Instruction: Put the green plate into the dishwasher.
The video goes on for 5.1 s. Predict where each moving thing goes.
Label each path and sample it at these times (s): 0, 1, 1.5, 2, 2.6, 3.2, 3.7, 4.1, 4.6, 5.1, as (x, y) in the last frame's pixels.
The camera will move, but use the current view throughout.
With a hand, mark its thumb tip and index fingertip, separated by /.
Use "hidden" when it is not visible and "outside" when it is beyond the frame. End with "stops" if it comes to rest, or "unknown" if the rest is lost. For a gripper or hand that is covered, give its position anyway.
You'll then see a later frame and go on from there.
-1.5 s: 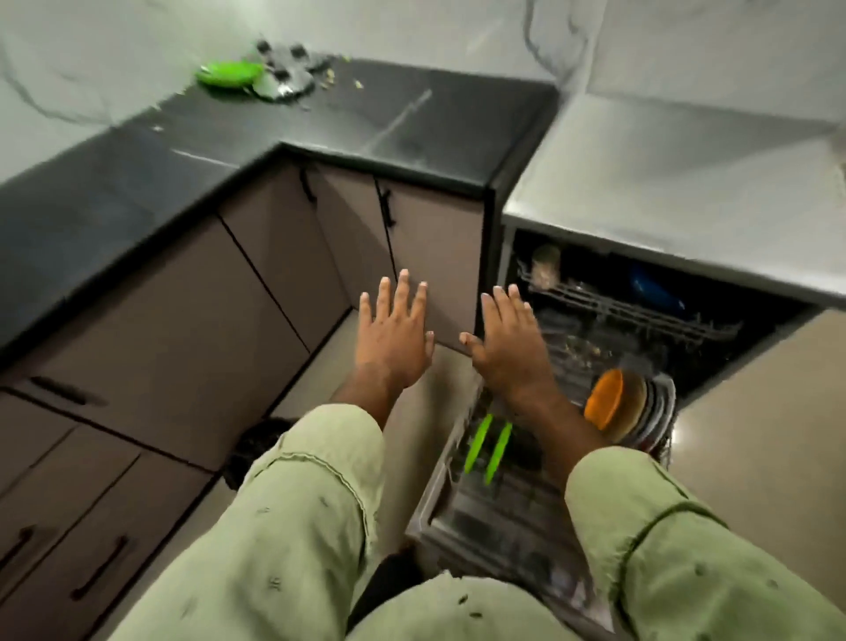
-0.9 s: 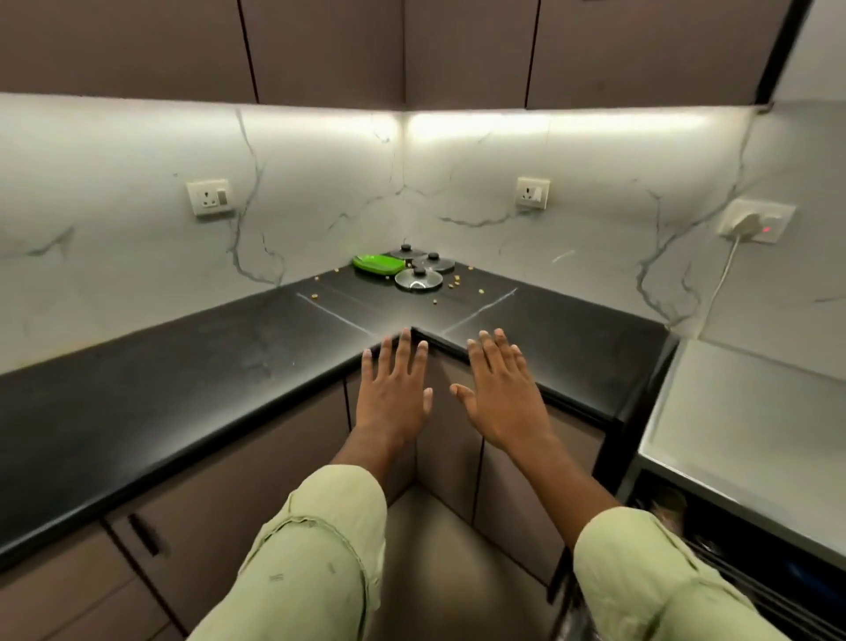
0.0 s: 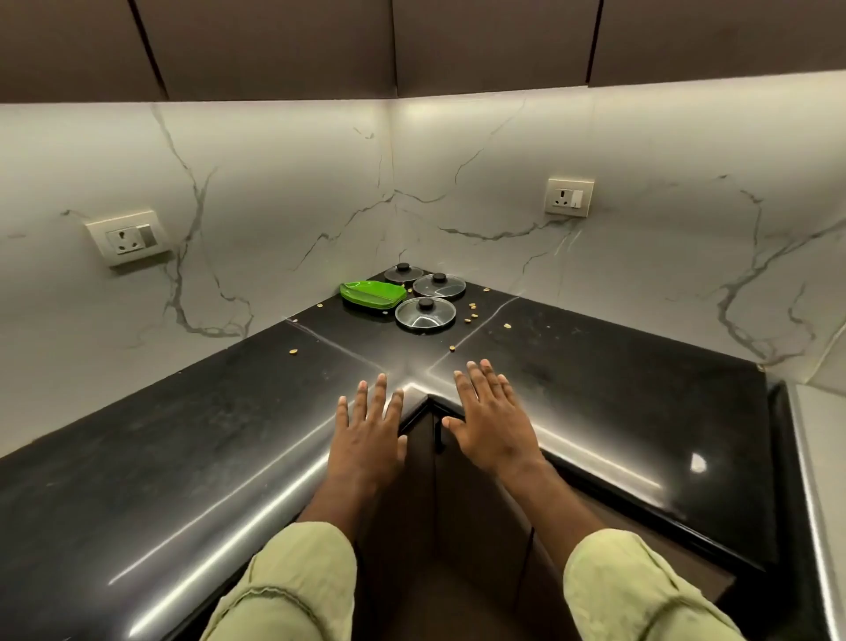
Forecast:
large glass lid with black knob: (426, 313) (426, 313) (426, 313) (427, 312) (434, 306) (462, 290) (466, 330) (493, 348) (521, 413) (541, 542)
left hand: (406, 428)/(397, 379) (413, 355)/(402, 321) (405, 365)/(405, 328) (406, 366)/(405, 331) (405, 366)/(406, 330) (406, 365)/(406, 329) (416, 355)/(416, 321) (443, 371)/(431, 340) (465, 448)/(451, 404) (448, 591)/(440, 520)
right hand: (444, 413)/(459, 364) (430, 323)/(436, 299) (418, 325)/(418, 306) (415, 326)/(411, 310) (416, 314)/(414, 309) (467, 274)/(471, 277) (484, 332)/(480, 332) (521, 352)/(517, 352) (566, 434)/(562, 431) (600, 610)/(599, 604)

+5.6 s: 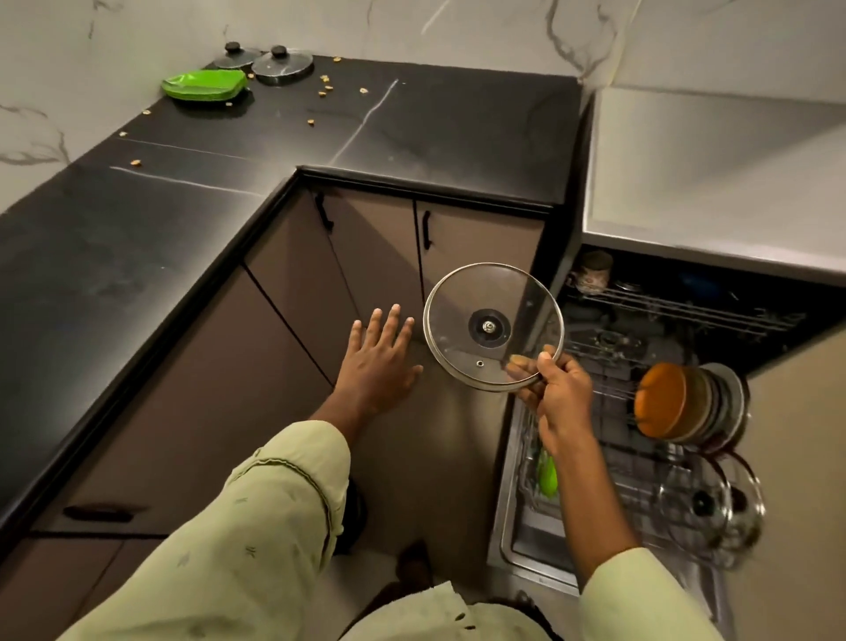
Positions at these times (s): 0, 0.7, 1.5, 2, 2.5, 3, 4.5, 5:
large glass lid with black knob: (493, 326) (703, 470) (732, 506) (701, 496) (701, 496) (698, 492) (674, 494) (672, 491)
left hand: (422, 362)/(409, 312) (619, 490)/(610, 434) (650, 531)/(661, 489) (652, 575)/(648, 522) (650, 580)/(648, 523) (657, 585)/(647, 525) (657, 580)/(649, 527) (641, 534)/(639, 497)
right hand: (542, 355)/(539, 350) (777, 516)/(771, 505) (761, 519)/(775, 518) (718, 501)/(727, 502) (714, 502)/(723, 505) (713, 497)/(723, 499) (691, 495)/(693, 499) (670, 506)/(681, 493)

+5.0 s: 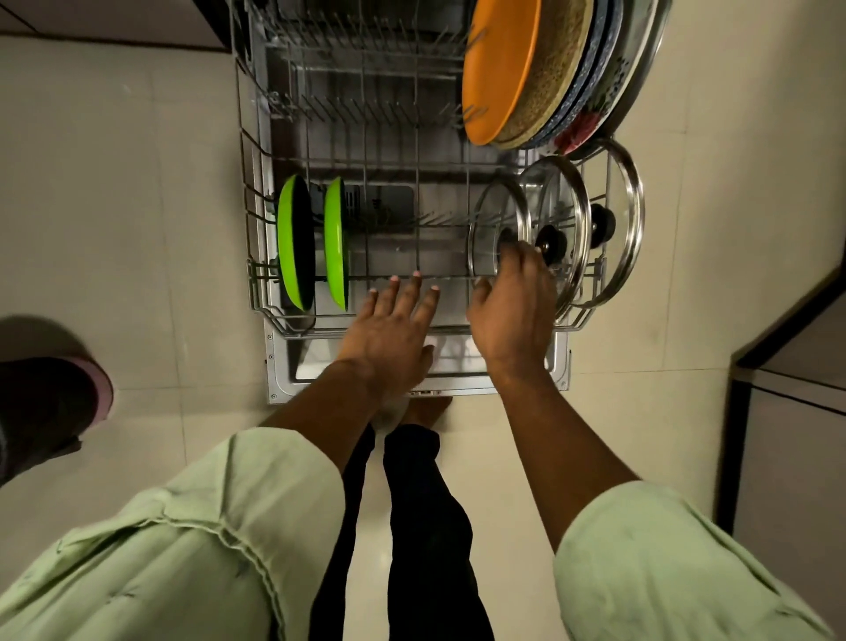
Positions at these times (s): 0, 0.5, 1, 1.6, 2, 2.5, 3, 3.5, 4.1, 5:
left hand: (435, 338)/(435, 274) (368, 330)/(356, 244) unknown
right hand: (483, 278)/(505, 244) (411, 318)/(452, 261) unknown

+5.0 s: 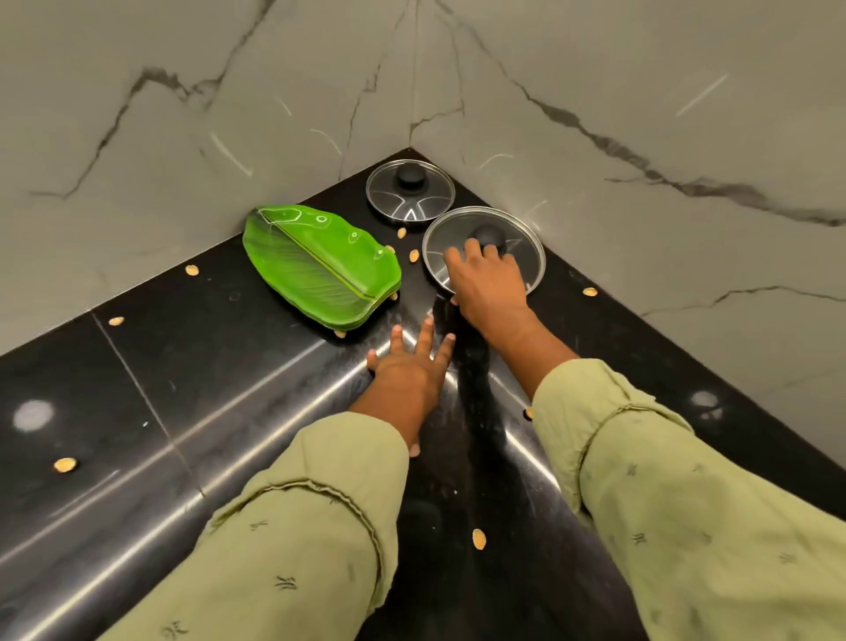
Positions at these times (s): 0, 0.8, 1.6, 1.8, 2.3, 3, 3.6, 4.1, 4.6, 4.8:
medium glass lid with black knob: (484, 250) (519, 224) (533, 395) (531, 444) outside outside hidden hidden hidden hidden
left hand: (408, 448)/(447, 333) (409, 450)/(449, 331) (430, 511)/(383, 416) (416, 598)/(380, 451) outside unknown
right hand: (463, 296)/(458, 258) (533, 264)/(523, 200) (588, 480)/(581, 457) (583, 541)/(583, 514) outside unknown

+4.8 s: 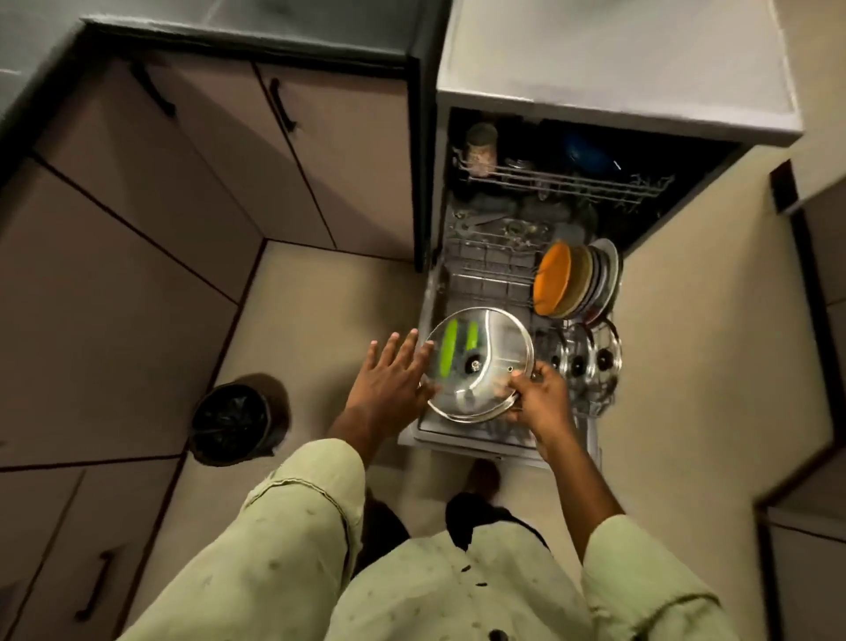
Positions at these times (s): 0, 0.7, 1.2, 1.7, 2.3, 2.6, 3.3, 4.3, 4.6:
medium glass lid with black knob: (477, 363) (552, 359) (547, 356) (537, 355) (533, 356) (532, 357) (531, 355) hidden hidden
left hand: (439, 381)/(430, 337) (513, 413)/(518, 382) (518, 428)/(518, 389) (520, 428)/(519, 387) (519, 431)/(519, 388) (519, 428)/(520, 389) (490, 379)/(492, 350) (366, 199)/(339, 130) (195, 123)/(144, 36)
right hand: (514, 377)/(513, 368) (566, 363)/(574, 359) (558, 358)/(565, 357) (552, 355)/(561, 355) (542, 359)/(554, 358) (542, 361)/(549, 361) (512, 374)/(525, 364) (391, 186)/(409, 128) (227, 112)/(244, 40)

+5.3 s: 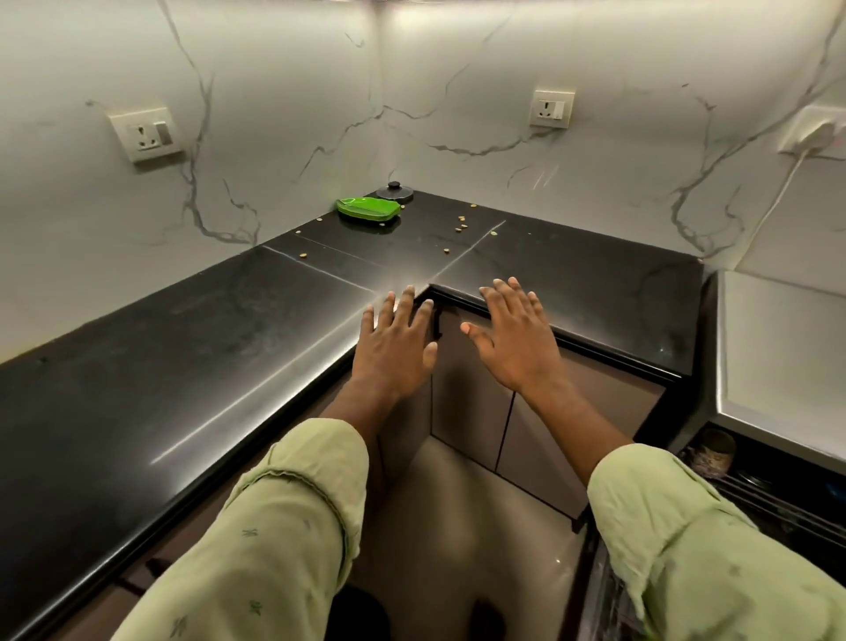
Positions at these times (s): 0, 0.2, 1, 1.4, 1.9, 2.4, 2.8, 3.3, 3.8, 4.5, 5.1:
small glass lid with black knob: (394, 193) (394, 193) (394, 193) (394, 193) (394, 193) (394, 193) (392, 191) (390, 188) (390, 183) (403, 185) (420, 207)
left hand: (434, 339)/(425, 292) (419, 308)/(411, 268) (429, 238)/(419, 214) (409, 218)/(402, 198) (408, 221)/(401, 204) (412, 240)/(408, 216) (412, 241)/(408, 217) (412, 242)/(408, 219) (411, 241)/(409, 218) (410, 241)/(408, 217) (414, 236)/(400, 216)
right hand: (467, 321)/(485, 284) (454, 290)/(471, 259) (448, 217)/(455, 203) (428, 191)/(438, 185) (416, 192)/(423, 185) (408, 201)/(405, 187) (391, 201)/(392, 193) (397, 193)/(383, 185) (396, 186)/(388, 182) (413, 184)/(412, 182) (433, 206)/(429, 204)

